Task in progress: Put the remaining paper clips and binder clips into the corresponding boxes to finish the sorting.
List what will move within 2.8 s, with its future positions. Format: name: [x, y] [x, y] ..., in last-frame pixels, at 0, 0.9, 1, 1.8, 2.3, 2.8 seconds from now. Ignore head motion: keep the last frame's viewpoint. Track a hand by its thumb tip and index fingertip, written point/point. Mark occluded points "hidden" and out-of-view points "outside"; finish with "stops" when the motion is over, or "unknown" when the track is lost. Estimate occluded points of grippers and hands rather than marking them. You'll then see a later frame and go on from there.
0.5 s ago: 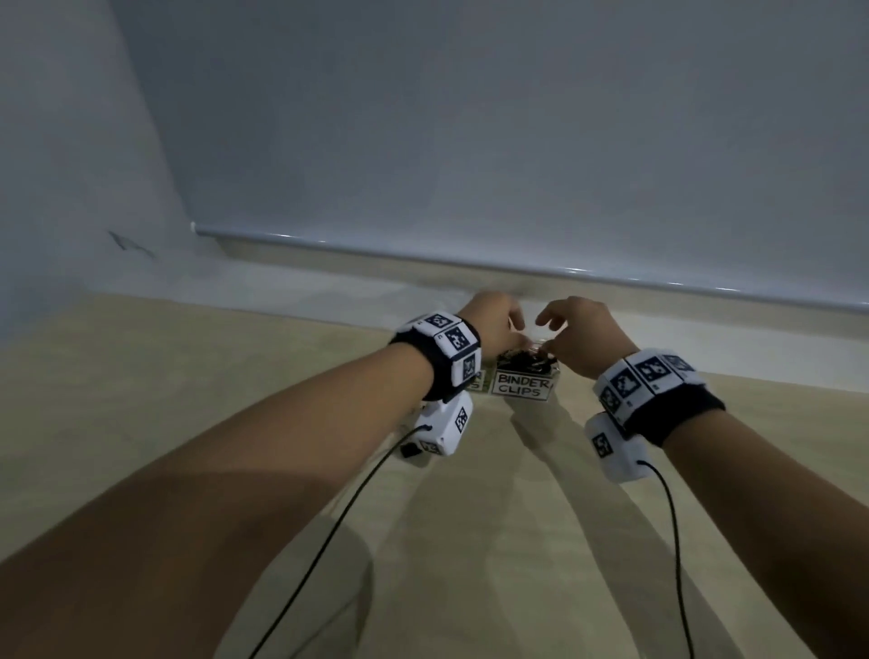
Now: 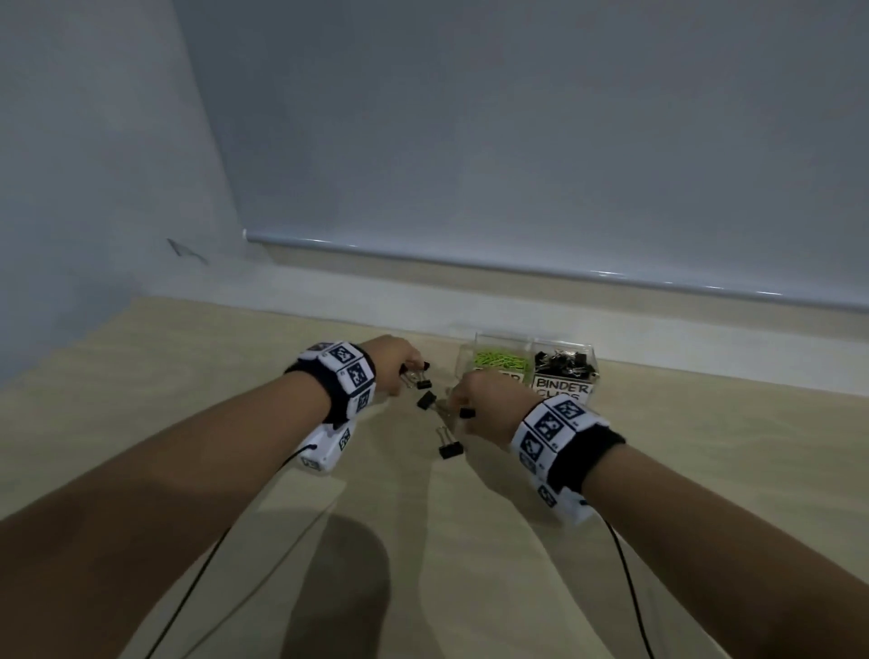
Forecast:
black binder clip: [449, 446] [449, 446] [449, 446] [449, 446] [506, 480] hidden
black binder clip: [420, 367] [410, 371] [410, 374] [417, 399] [422, 417] [401, 417]
black binder clip: [466, 412] [467, 413] [485, 422] [560, 361] hidden hidden
left hand: [401, 387]/[418, 363] [415, 385]/[414, 375] [412, 391]/[408, 381] [408, 413]/[403, 407] [422, 411]/[419, 408] [400, 426]/[397, 417]
right hand: [468, 417]/[456, 412] [468, 425]/[464, 425] [484, 436]/[480, 437] [564, 355]/[564, 350] [482, 496]/[472, 466] [444, 401]/[442, 399]

